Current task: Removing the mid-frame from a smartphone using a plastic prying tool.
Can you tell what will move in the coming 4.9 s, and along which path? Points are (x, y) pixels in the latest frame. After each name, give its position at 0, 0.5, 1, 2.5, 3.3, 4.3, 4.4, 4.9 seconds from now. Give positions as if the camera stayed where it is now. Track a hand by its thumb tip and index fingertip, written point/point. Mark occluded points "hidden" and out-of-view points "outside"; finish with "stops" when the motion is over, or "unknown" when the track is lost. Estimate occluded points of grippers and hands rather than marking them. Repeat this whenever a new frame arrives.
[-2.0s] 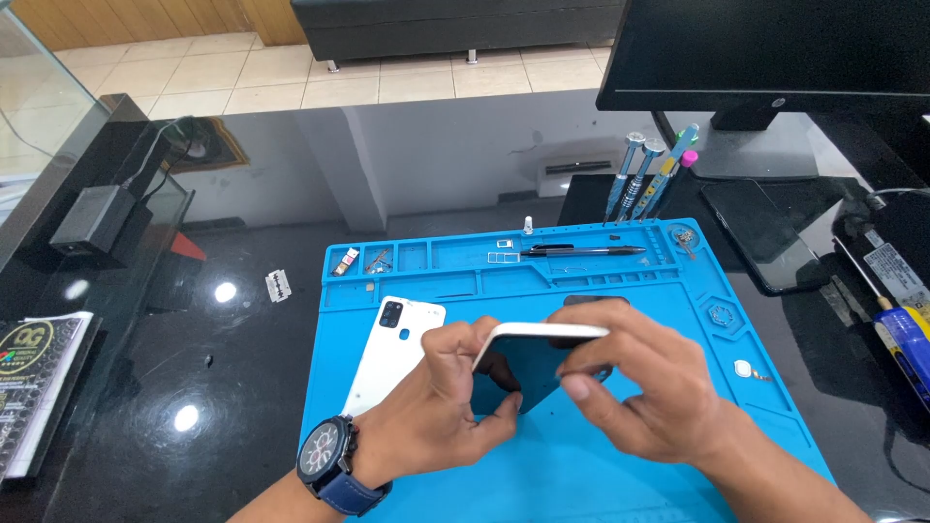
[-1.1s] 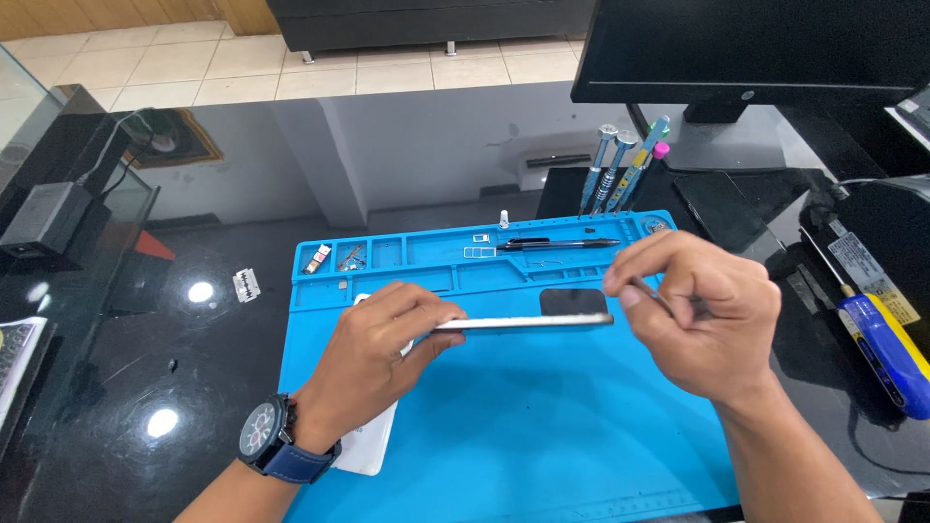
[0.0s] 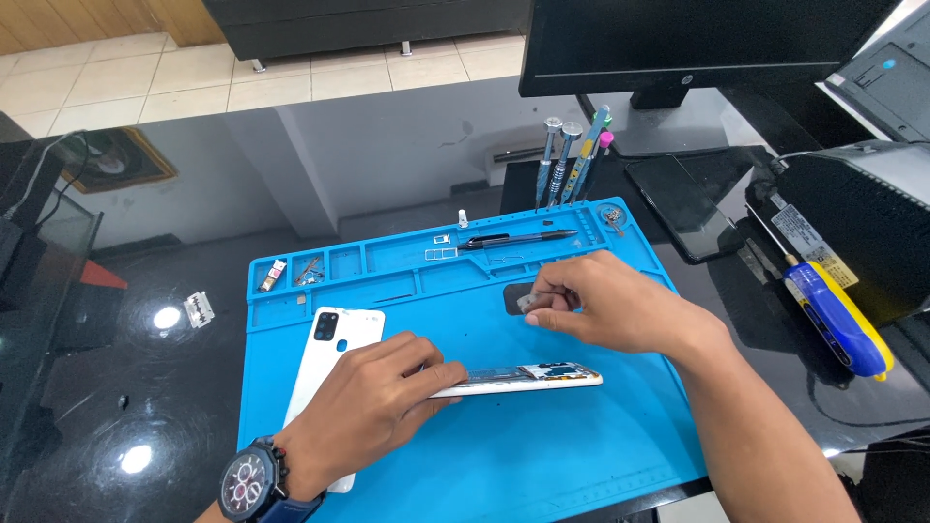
smartphone with white mid-frame: (501, 381) (506, 382) (502, 391) (506, 388) (487, 353) stops
triangular prying pick: (533, 302) (565, 290) stops
left hand: (457, 394)/(460, 382) (452, 396)/(465, 380) (461, 418)/(474, 386) (461, 408)/(476, 387) (452, 376)/(454, 352) stops
right hand: (534, 326)/(539, 322) (567, 254)/(567, 235) (511, 271)/(512, 251) (518, 248)/(519, 247) (534, 336)/(534, 317) (534, 346)/(531, 329) (535, 345)/(542, 332) (537, 339)/(539, 335)

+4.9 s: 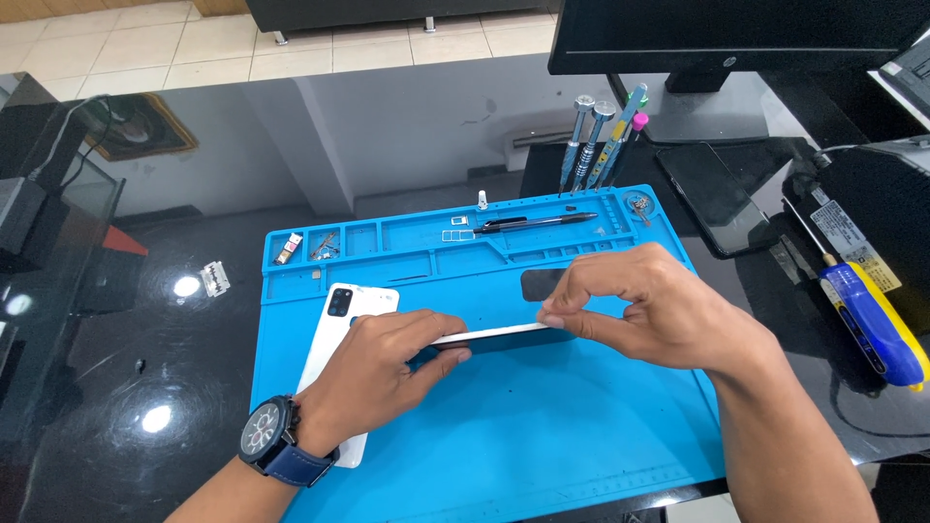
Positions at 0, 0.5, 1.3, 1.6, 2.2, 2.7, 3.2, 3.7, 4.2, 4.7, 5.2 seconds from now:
smartphone with white mid-frame: (503, 336) (502, 335) (497, 334) (502, 332) (507, 347) (507, 349) (503, 344) (504, 341) (504, 342) (487, 264) (488, 319)
thin metal ejector pin: hidden hidden hidden (547, 306) (512, 256) (515, 255) (519, 254) (519, 254) (519, 254) hidden hidden
left hand: (465, 358)/(467, 335) (464, 356)/(469, 334) (463, 352)/(469, 333) (462, 354)/(468, 333) (468, 371)/(471, 350) (466, 371)/(471, 350) (467, 366)/(471, 346) (467, 365)/(470, 342) (467, 367)/(468, 347) (444, 315)/(462, 278) (417, 293)/(428, 279)
right hand: (555, 329)/(557, 325) (547, 319)/(523, 332) (546, 314)/(546, 343) (569, 297)/(553, 315) (536, 262)/(517, 248) (522, 260)/(516, 256) (582, 330)/(578, 319) (561, 346)/(560, 332) (559, 340)/(563, 340) (519, 304)/(496, 248) (495, 315)/(468, 278)

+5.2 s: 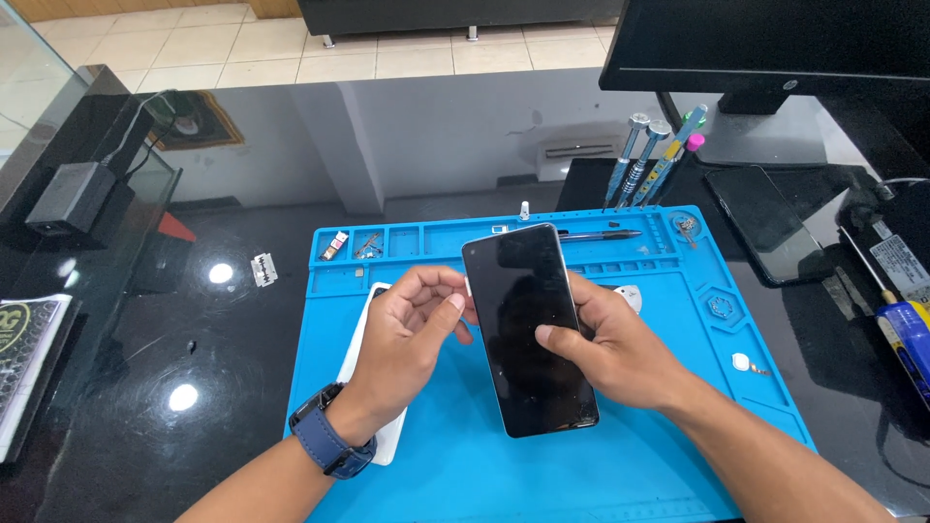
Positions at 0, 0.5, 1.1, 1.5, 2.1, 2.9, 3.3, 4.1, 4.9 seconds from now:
smartphone with white mid-frame: (529, 330) (519, 344) (523, 342) (524, 338) (534, 331) (722, 422) (716, 436) (507, 492) (496, 518)
white SIM tray: hidden hidden (457, 305) (458, 300) (463, 292) (504, 266) stops
left hand: (461, 299)/(472, 286) (461, 309)/(455, 304) (454, 304)/(464, 300) (455, 298)/(468, 288) (450, 291)/(473, 273) (492, 263)/(492, 253) (501, 267)/(490, 266) (451, 503)/(457, 477) outside/(434, 507)
right hand: (537, 327)/(510, 288) (525, 340)/(497, 306) (527, 334)/(504, 304) (532, 329)/(506, 298) (542, 317)/(516, 296) (746, 427)/(738, 396) (737, 440)/(727, 400) (756, 522)/(732, 438) (638, 302)/(637, 298)

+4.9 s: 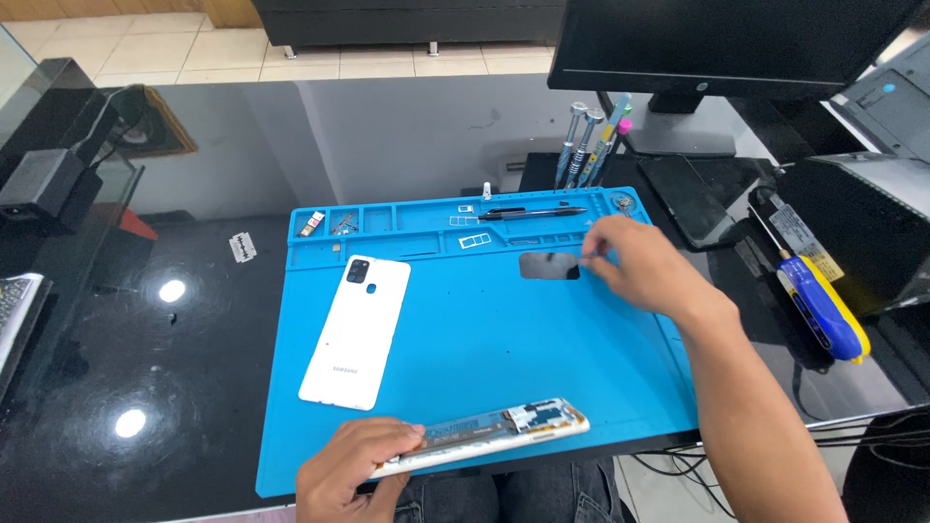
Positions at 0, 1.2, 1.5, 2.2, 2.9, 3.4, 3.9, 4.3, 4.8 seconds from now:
smartphone with white mid-frame: (472, 439) (443, 425) (427, 429) (385, 432) (392, 435) (445, 434) (466, 432) (464, 429) (442, 424)
left hand: (417, 459)/(417, 432) (383, 452)/(375, 427) (369, 451)/(360, 427) (423, 428)/(379, 385) (422, 433)/(396, 398) (488, 446)/(489, 419) (498, 442)/(491, 410) (498, 433)/(485, 399) (465, 421)/(466, 382)
right hand: (587, 262)/(586, 259) (553, 282)/(549, 253) (543, 366)/(518, 339) (611, 310)/(612, 283) (586, 260)/(600, 248) (586, 263)/(599, 248) stops

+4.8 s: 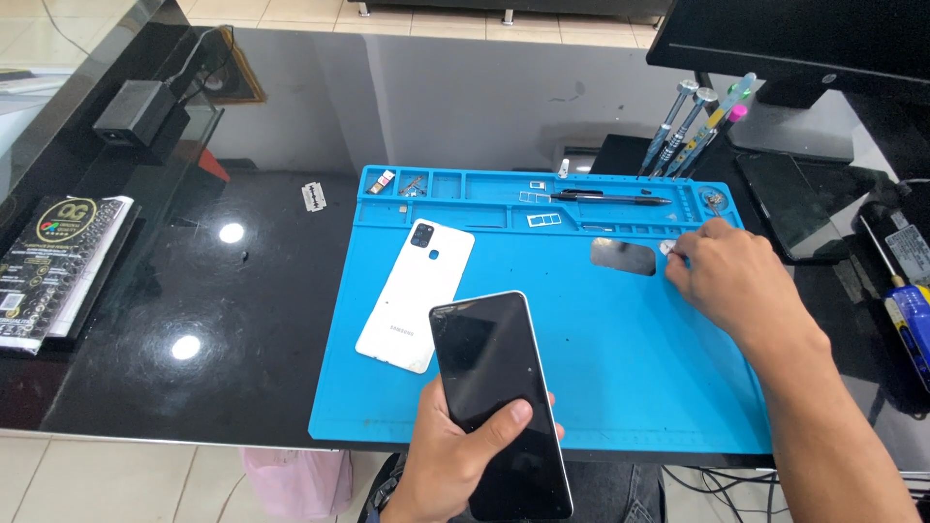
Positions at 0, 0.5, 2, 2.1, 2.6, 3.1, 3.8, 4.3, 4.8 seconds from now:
smartphone with white mid-frame: (498, 400) (486, 399) (482, 393) (483, 393) (471, 398) (454, 407) (459, 420) stops
triangular prying pick: (670, 248) (672, 250) (592, 448) (594, 447) (600, 432) (593, 421) (592, 419) hidden hidden
left hand: (526, 400)/(524, 361) (512, 398)/(510, 366) (525, 399)/(515, 384) (527, 398)/(514, 384) (526, 406)/(497, 377) (521, 419)/(494, 391) (536, 431)/(529, 418) (533, 448)/(505, 410) (530, 444)/(528, 424)
right hand: (668, 260)/(679, 250) (677, 262)/(684, 247) (591, 457)/(605, 433) (589, 452)/(601, 436) (593, 431)/(601, 445) (581, 448)/(583, 437) (584, 441)/(587, 432) (574, 441)/(587, 439) (579, 447)/(587, 449)

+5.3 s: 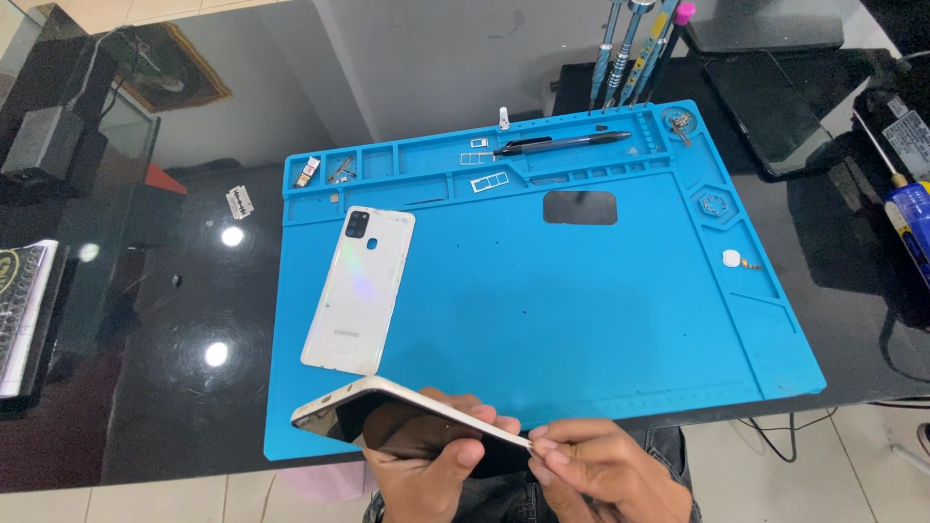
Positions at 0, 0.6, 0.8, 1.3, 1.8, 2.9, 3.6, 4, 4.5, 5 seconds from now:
smartphone with white mid-frame: (407, 421) (408, 431) (408, 433) (410, 433) (401, 445) (413, 426) (401, 471) (407, 479) (411, 484) (473, 496)
left hand: (479, 436)/(469, 414) (461, 452)/(437, 409) (469, 451)/(448, 408) (471, 452)/(450, 412) (479, 453)/(436, 425) (479, 450)/(466, 413) (490, 475)/(443, 444) (499, 480)/(456, 449) (494, 503)/(456, 454) outside
right hand: (538, 449)/(536, 449) (568, 478)/(589, 467) (550, 469)/(570, 460) (553, 471)/(570, 462) (549, 471)/(541, 459) (545, 474)/(572, 479) (543, 465)/(524, 441) (507, 468)/(509, 467) (528, 494)/(549, 473) (609, 490)/(613, 479)

